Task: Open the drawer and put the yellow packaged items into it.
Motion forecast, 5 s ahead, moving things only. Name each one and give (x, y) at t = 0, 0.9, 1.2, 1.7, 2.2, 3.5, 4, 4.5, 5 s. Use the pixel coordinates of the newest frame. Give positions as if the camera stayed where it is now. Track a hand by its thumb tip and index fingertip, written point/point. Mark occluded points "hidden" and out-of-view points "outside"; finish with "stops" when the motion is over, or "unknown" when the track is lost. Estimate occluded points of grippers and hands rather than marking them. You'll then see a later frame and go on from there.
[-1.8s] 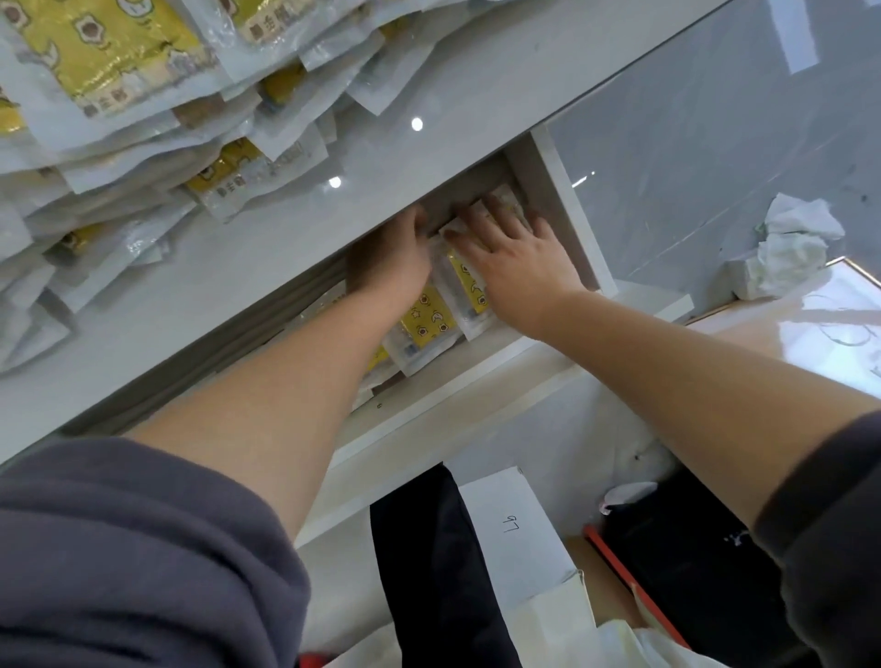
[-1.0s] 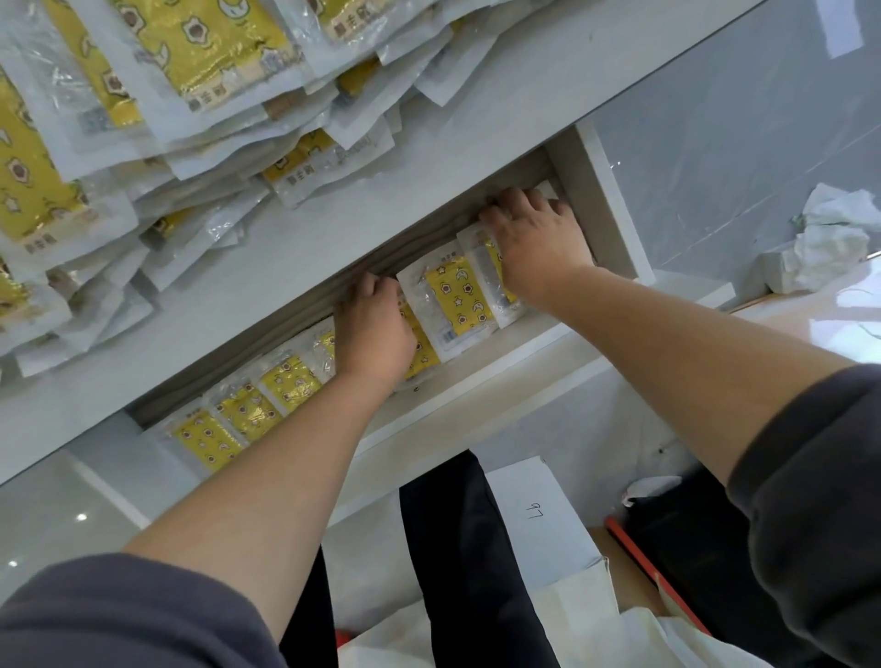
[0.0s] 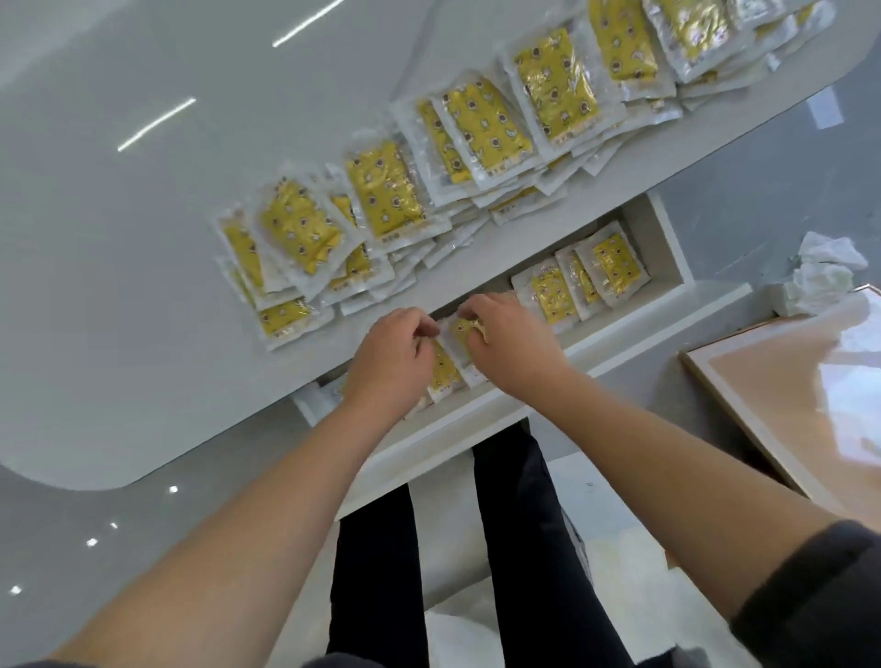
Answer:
yellow patterned sachets bunch: (300, 225) (296, 216) (295, 204) (339, 270) (346, 277) (454, 371) (446, 358) (458, 349) (464, 350)
yellow patterned sachet: (245, 253) (245, 253) (250, 252) (258, 248) (269, 253) (375, 378) (375, 377) (378, 381) (385, 396)
left hand: (422, 333)/(439, 331) (276, 230)/(262, 248) (271, 238)/(273, 236) (227, 278)/(220, 268) (259, 258)/(240, 260) (348, 381)/(350, 372) (355, 364)/(347, 339) (360, 357)/(354, 365) (378, 364)/(368, 371)
right hand: (472, 324)/(460, 307) (331, 261)/(339, 233) (308, 240)/(335, 210) (328, 269)/(334, 260) (338, 270)/(351, 262) (447, 368)/(461, 353) (440, 356)/(459, 333) (457, 342)/(477, 315) (462, 341)/(475, 316)

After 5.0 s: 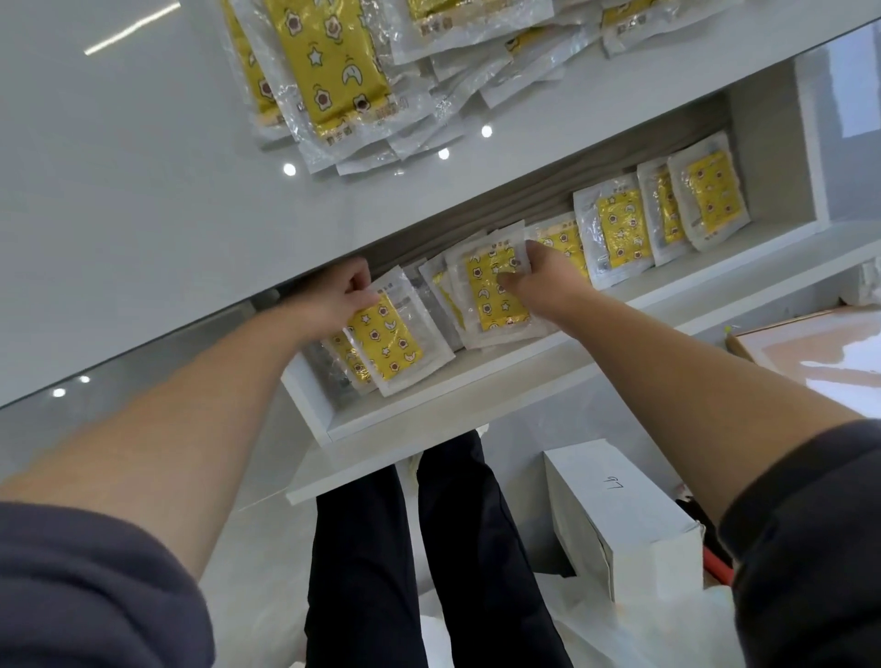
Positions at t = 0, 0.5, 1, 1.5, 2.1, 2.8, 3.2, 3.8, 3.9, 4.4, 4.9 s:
yellow patterned sachets bunch: (496, 288) (489, 284) (487, 289) (498, 290) (498, 284) (540, 249) hidden hidden hidden hidden hidden
yellow patterned sachet: (384, 337) (354, 345) (363, 349) (340, 336) (344, 351) stops
yellow patterned sachets bunch: (328, 55) (328, 55) (328, 55) (328, 55) (328, 55) (328, 55) (328, 55) (334, 65) (319, 55) (323, 143) (283, 114)
yellow patterned sachet: (252, 69) (252, 69) (252, 69) (252, 69) (252, 69) (252, 69) (252, 69) (271, 56) (274, 54) (290, 43) (235, 71)
left hand: (377, 293)/(363, 298) (349, 296)/(327, 270) (337, 320)/(311, 284) (332, 285)/(324, 296) (379, 291)/(393, 266) (458, 304)/(477, 293) (279, 57)/outside outside outside outside outside
right hand: (499, 272)/(516, 244) (498, 269)/(516, 242) (492, 276)/(506, 250) (506, 277)/(523, 282) (521, 262)/(528, 274) (559, 252)/(542, 242) (434, 90)/(406, 81) outside outside (283, 88)/(309, 73) (251, 56)/(257, 31)

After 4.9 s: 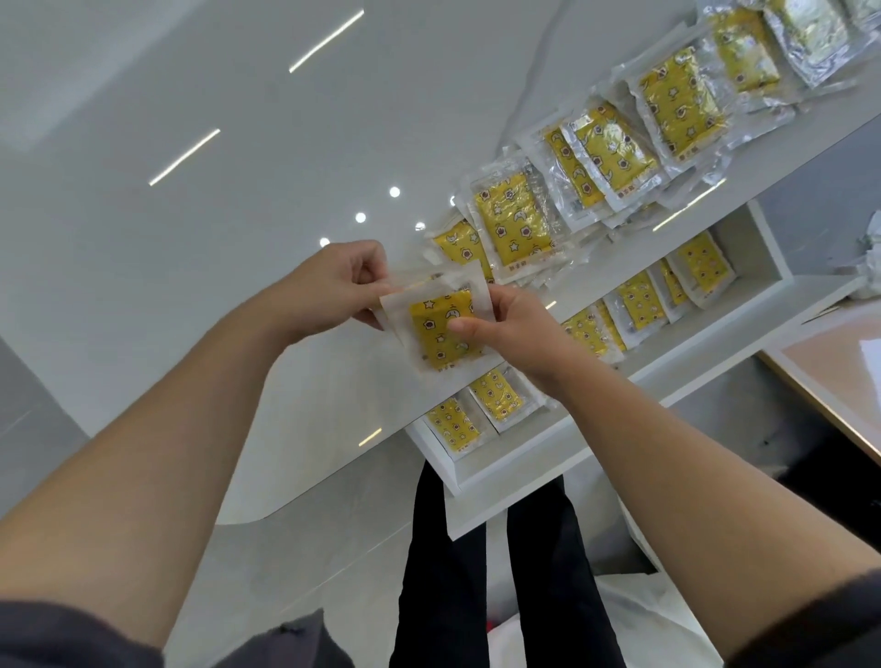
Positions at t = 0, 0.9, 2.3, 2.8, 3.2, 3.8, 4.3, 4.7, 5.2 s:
yellow patterned sachets bunch: (446, 328) (511, 342) (520, 357) (516, 355) (510, 344) (574, 384) (710, 294) (692, 279) (697, 274)
yellow patterned sachet: (421, 314) (463, 319) (471, 332) (468, 327) hidden hidden hidden hidden hidden
yellow patterned sachet: (463, 247) (463, 250) (475, 265) (476, 267) (472, 265) (474, 394) (605, 343) (629, 319) (629, 315)
left hand: (402, 287)/(381, 291) (439, 253)/(429, 249) (445, 261)/(431, 250) (447, 258)/(442, 252) (451, 254)/(444, 263) (452, 374)/(437, 383) (583, 350)/(588, 366) (607, 294)/(610, 297) (604, 288)/(596, 304)
right hand: (447, 324)/(443, 307) (516, 336)/(511, 323) (526, 350)/(523, 340) (520, 349)/(518, 337) (516, 335)/(514, 327) (576, 375)/(581, 372) (716, 284)/(721, 282) (701, 266)/(696, 260) (712, 263)/(709, 253)

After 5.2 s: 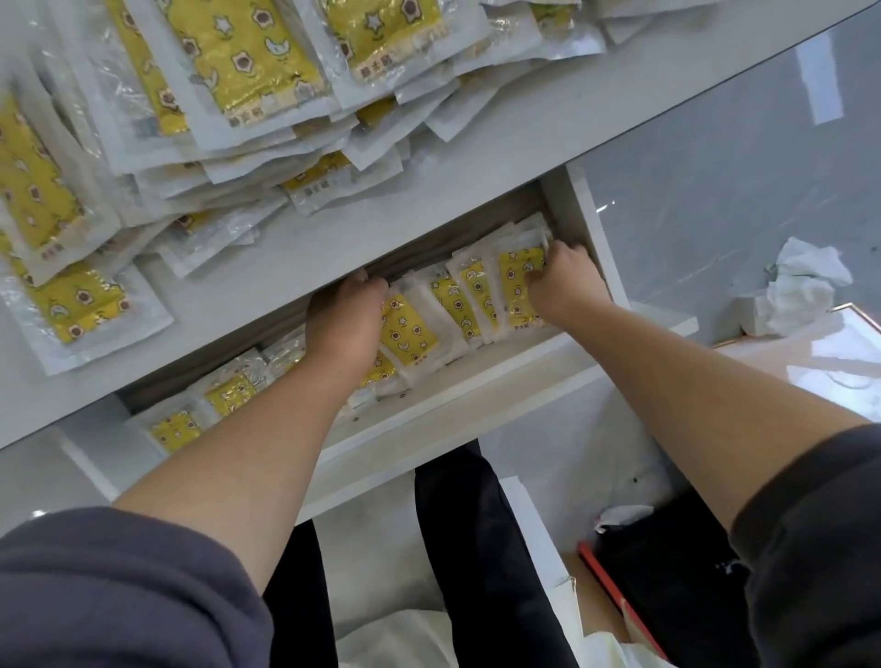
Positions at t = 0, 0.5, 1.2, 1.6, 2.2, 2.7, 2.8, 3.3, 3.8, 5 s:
yellow patterned sachet: (407, 329) (448, 317) (384, 331) hidden hidden hidden hidden hidden hidden hidden
yellow patterned sachet: (27, 176) (27, 176) (27, 176) (27, 176) outside outside outside (110, 237) (133, 262) (169, 324)
yellow patterned sachet: (72, 299) (72, 299) (72, 299) (72, 299) (46, 302) (29, 375) (65, 373) (154, 365) (172, 380) (195, 426)
left hand: (377, 287)/(368, 307) (416, 282)/(432, 283) (345, 339)/(366, 338) outside outside outside outside (47, 118)/outside (14, 138)/(12, 136) outside
right hand: (535, 271)/(542, 257) (560, 298)/(569, 231) (462, 320)/(446, 296) (108, 281)/(100, 260) (26, 270)/(51, 276) outside outside/(5, 274) (91, 290)/(101, 272) (114, 308)/(129, 292) (160, 366)/(161, 345)

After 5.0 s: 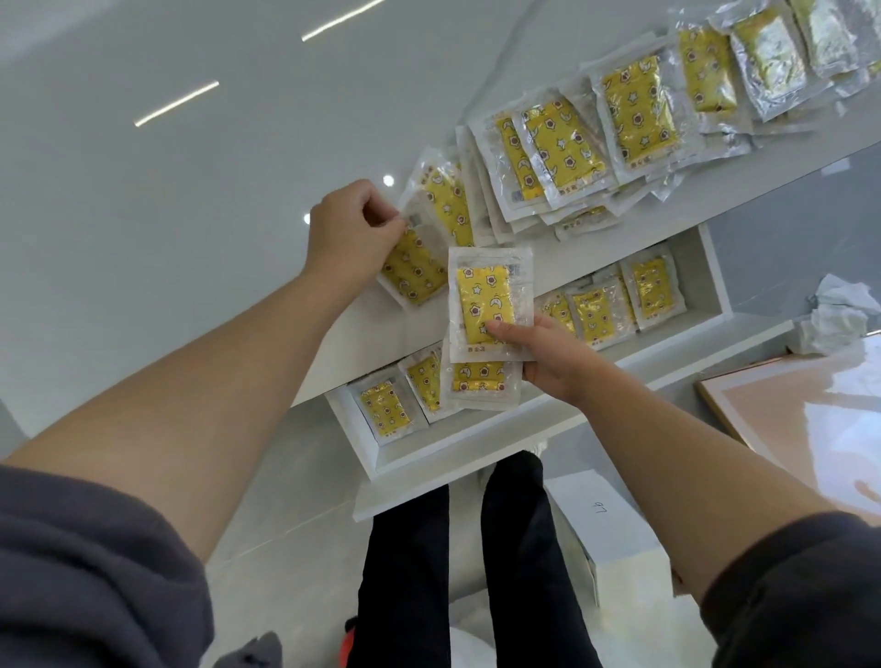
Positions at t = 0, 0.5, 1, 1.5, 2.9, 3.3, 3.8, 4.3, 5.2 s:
yellow patterned sachet: (486, 303) (601, 342) (627, 313) (575, 290) (606, 316) (600, 311) (609, 303) hidden hidden
yellow patterned sachet: (479, 372) (586, 405) (616, 353) (587, 334) (565, 330) (565, 330) (565, 330) hidden hidden
yellow patterned sachets bunch: (412, 263) (532, 349) (573, 396) (523, 367) (501, 378) hidden hidden hidden hidden
left hand: (394, 220)/(392, 217) (475, 287)/(464, 302) (542, 340)/(547, 344) (489, 329)/(500, 305) (461, 338)/(458, 331) (548, 350)/(556, 295) (563, 347)/(548, 295) (528, 283)/(529, 283) (553, 125)/(518, 137)
right hand: (485, 327)/(479, 316) (595, 366)/(591, 351) (623, 322)/(624, 314) (582, 298)/(594, 275) (646, 319)/(645, 321) (597, 336)/(590, 285) (603, 325)/(616, 278) (598, 284)/(590, 253) (598, 190)/(602, 138)

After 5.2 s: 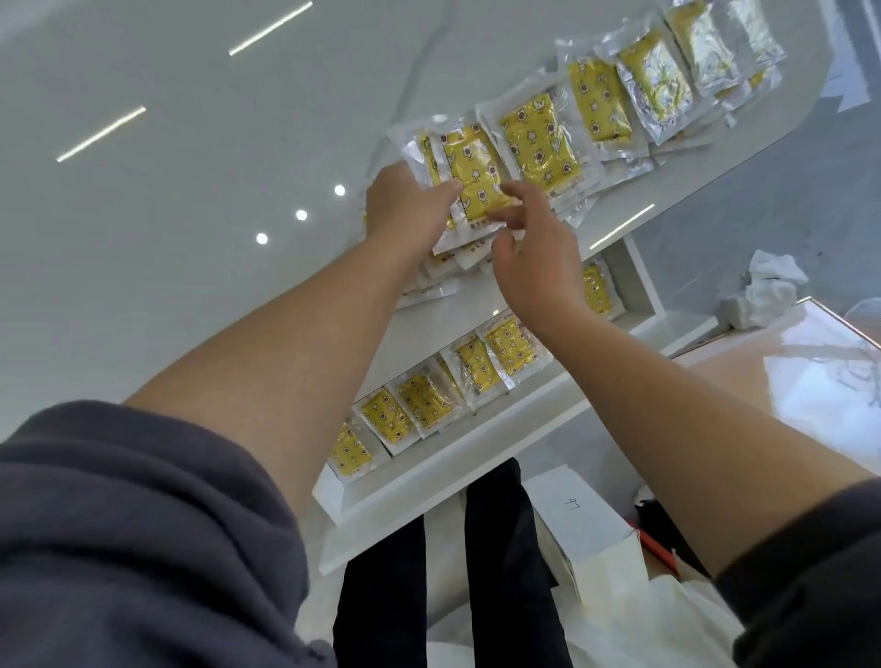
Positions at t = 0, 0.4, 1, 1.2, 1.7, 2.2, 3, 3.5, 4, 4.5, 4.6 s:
yellow patterned sachets bunch: (475, 174) (476, 262) (508, 250) (507, 252) (520, 341) (503, 402) (456, 402) (444, 405) (423, 402) (456, 385) (453, 386)
yellow patterned sachets bunch: hidden (447, 182) (450, 193) (457, 185) (427, 311) (424, 437) (380, 438) (376, 442) (382, 443) hidden hidden
left hand: (455, 172)/(425, 183) (441, 263)/(428, 288) (413, 199)/(397, 207) (443, 173)/(419, 194) (394, 277)/(391, 264) (405, 407)/(393, 404) (356, 434)/(336, 400) (327, 442)/(323, 417) (375, 407)/(372, 388) (394, 422)/(400, 379) (404, 422)/(408, 380)
right hand: (507, 232)/(504, 181) (462, 233)/(464, 245) (502, 217)/(503, 217) (494, 222)/(496, 224) (517, 320)/(499, 318) (488, 402)/(486, 391) (438, 401)/(464, 360) (430, 399)/(454, 360) (416, 396)/(431, 370) (464, 368)/(468, 377) (464, 363)/(464, 376)

